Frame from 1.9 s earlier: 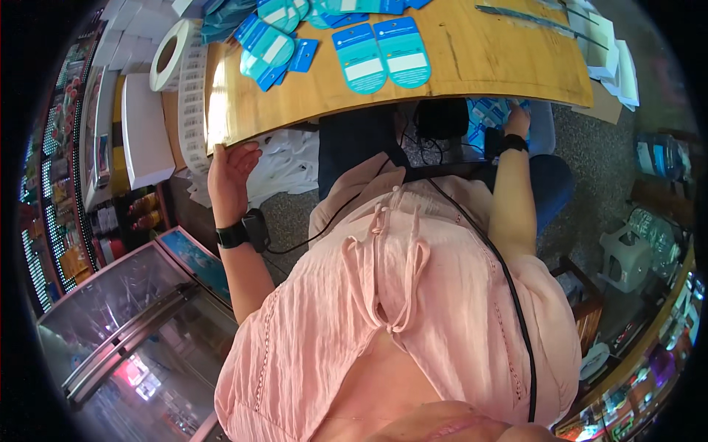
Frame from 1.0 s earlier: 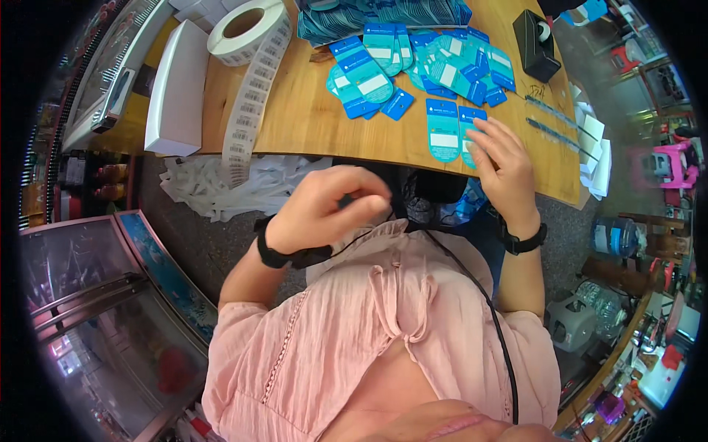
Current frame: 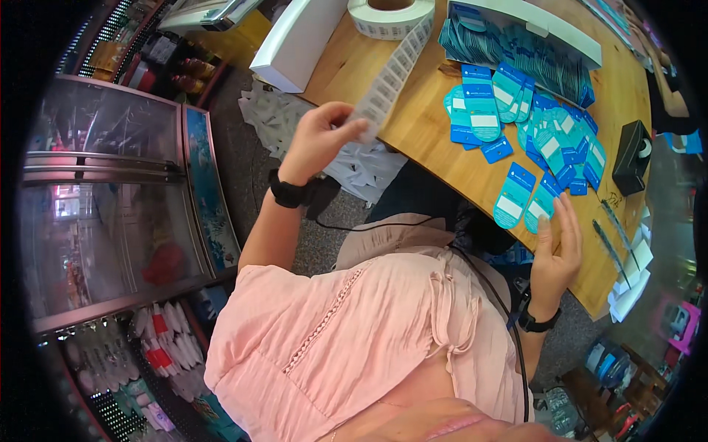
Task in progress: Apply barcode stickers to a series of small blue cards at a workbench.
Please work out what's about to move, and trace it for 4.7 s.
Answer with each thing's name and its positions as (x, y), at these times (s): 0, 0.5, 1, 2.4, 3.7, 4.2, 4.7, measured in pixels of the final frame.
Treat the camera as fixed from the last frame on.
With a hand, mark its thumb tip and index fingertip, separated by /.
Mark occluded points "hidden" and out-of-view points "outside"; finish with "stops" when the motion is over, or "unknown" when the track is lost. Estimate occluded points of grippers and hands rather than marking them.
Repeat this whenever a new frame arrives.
strip of barcode stickers on a roll: (392, 77) (427, 77) (420, 88) (374, 62) stops
white barcode sticker: hidden hidden hidden (557, 203) (537, 211) stops
left hand: (361, 120)/(359, 114) (404, 132)/(405, 124) (397, 141)/(398, 135) (510, 222)/(538, 200) (498, 238)/(527, 219) stops
right hand: (543, 220)/(553, 201) (420, 136)/(422, 127) (416, 140)/(420, 134) (570, 212)/(566, 209) (550, 216)/(547, 219) stops

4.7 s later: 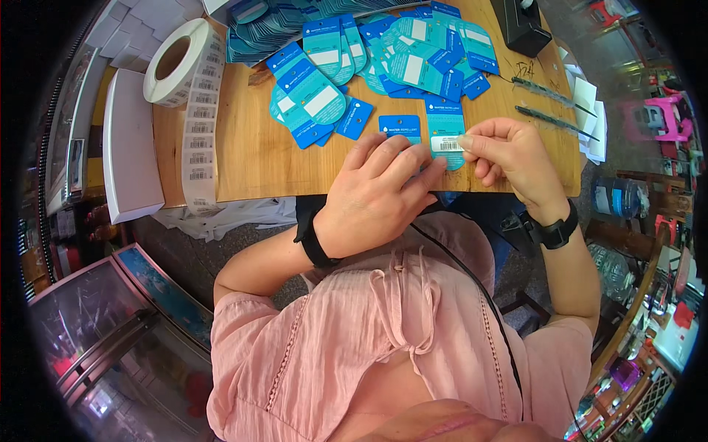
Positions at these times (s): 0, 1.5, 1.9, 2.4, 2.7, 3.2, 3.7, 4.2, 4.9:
blue and teal card: (446, 135) (592, 170) hidden hidden hidden hidden hidden hidden hidden
left hand: (424, 202)/(440, 164) (397, 183)/(405, 145) (406, 178)/(411, 133) (397, 167)/(390, 135) (401, 160)/(390, 139) (391, 159)/(390, 140) (495, 212)/(507, 193) (505, 199)/(497, 179) (487, 177)/(489, 142)
right hand: (464, 138)/(463, 142) (596, 196)/(596, 182) (590, 178)/(601, 168) (574, 161)/(574, 147) (578, 162)/(577, 148) (573, 168)/(574, 154) (447, 96)/(445, 74) (419, 53)/(427, 42) outside

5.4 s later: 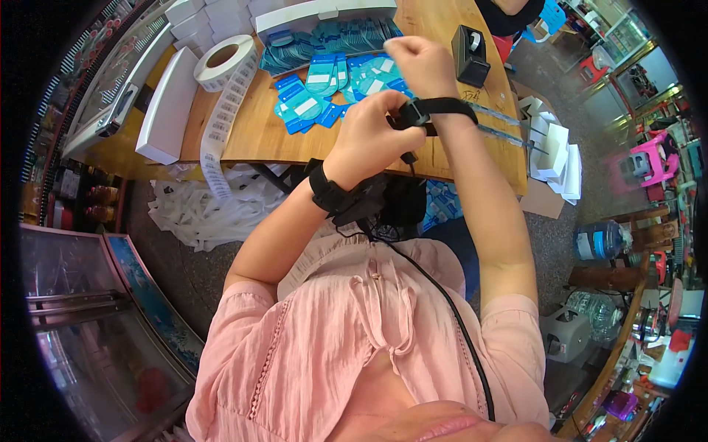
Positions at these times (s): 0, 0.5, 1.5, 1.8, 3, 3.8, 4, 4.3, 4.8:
left hand: (420, 133)/(408, 119) (416, 150)/(408, 122) (425, 154)/(404, 126) (421, 168)/(407, 131) (420, 185)/(442, 173) (443, 160)/(440, 146) (443, 161)/(443, 148) (428, 178)/(425, 158) (368, 189)/(372, 153)
right hand: (389, 51)/(387, 52) (395, 34)/(389, 36) (371, 54)/(370, 49) (370, 62)/(369, 57) (377, 66)/(382, 70) (491, 39)/(475, 33) (494, 43)/(475, 34) (456, 83)/(449, 72) (385, 185)/(377, 147)

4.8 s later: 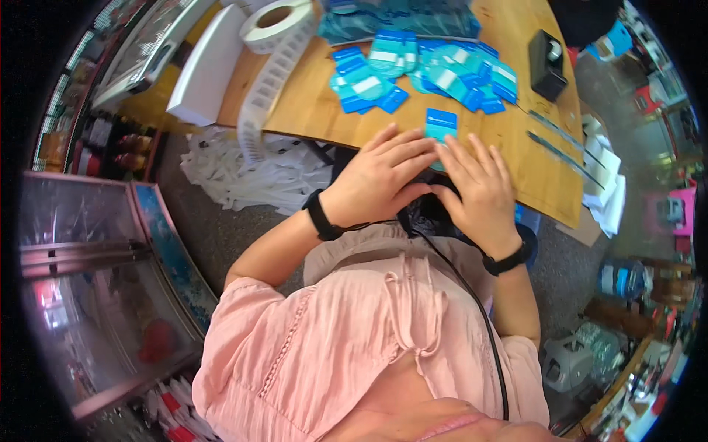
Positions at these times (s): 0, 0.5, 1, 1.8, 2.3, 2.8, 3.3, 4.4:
strip of barcode stickers on a roll: (265, 88) (265, 88) (310, 93) (315, 85) (292, 82) stops
white barcode sticker: hidden hidden hidden hidden (361, 140) (426, 156) (465, 161) (495, 142)
left hand: (422, 189)/(435, 151) (272, 103)/(256, 86) (311, 130)/(319, 131) (316, 144)/(318, 130) (355, 141)/(358, 151) (414, 164)/(405, 158) (437, 164)/(431, 159) (433, 151)/(430, 148)
right hand: (440, 187)/(441, 146) (448, 172)/(457, 135) (356, 148)/(351, 122) (326, 124)/(326, 116) (377, 149)/(371, 143) (438, 158)/(440, 149) (482, 169)/(482, 159) (508, 150)/(505, 142)

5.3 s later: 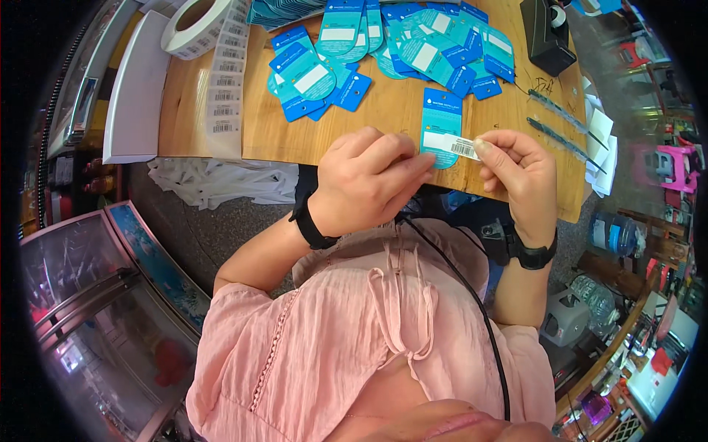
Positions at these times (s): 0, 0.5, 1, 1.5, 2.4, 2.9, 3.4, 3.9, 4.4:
blue and teal card: (441, 128) (440, 127) (438, 127) (439, 126) (439, 127) (438, 126) (436, 128) (441, 154) (600, 196)
white barcode sticker: (465, 148) (447, 145) (449, 140) (448, 145) (445, 146) (443, 145) (442, 144) hidden hidden
right hand: (478, 142)/(475, 139) (460, 138)/(458, 136) (468, 130)/(462, 132) (462, 137)/(460, 137) (456, 138)/(456, 138) (456, 136)/(455, 140) (481, 143)/(497, 114) (451, 193)/(449, 160) (596, 211)/(603, 201)

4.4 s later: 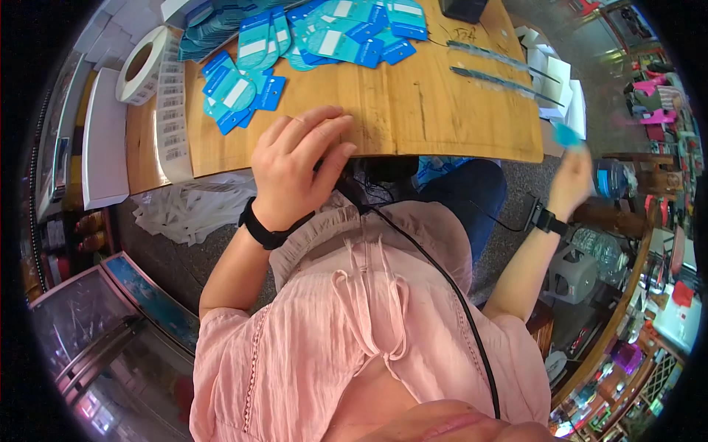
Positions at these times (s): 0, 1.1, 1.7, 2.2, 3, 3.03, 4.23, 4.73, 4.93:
blue and teal card: (341, 46) (333, 62) (356, 116) (348, 116) (344, 109) stops
strip of barcode stickers on a roll: (170, 115) (170, 115) (170, 115) (170, 115) (170, 115) (170, 115) (208, 117) (191, 135) (178, 141)
white barcode sticker: hidden hidden hidden hidden hidden hidden (229, 164) (231, 182) (250, 184)
left hand: (345, 146)/(346, 124) (349, 138)/(332, 87) (329, 167)/(336, 127) (331, 176)/(334, 138) (225, 186)/(202, 171) (214, 188)/(190, 175) (234, 181)/(235, 167) (221, 194)/(208, 182) (247, 193)/(238, 189)
right hand: (567, 152)/(573, 140) (358, 121)/(359, 80) (351, 133)/(353, 106) (366, 138)/(358, 117) (361, 138)/(356, 110) (358, 138)/(351, 111) (233, 168)/(227, 159) (246, 176)/(242, 171) (265, 185)/(256, 174)

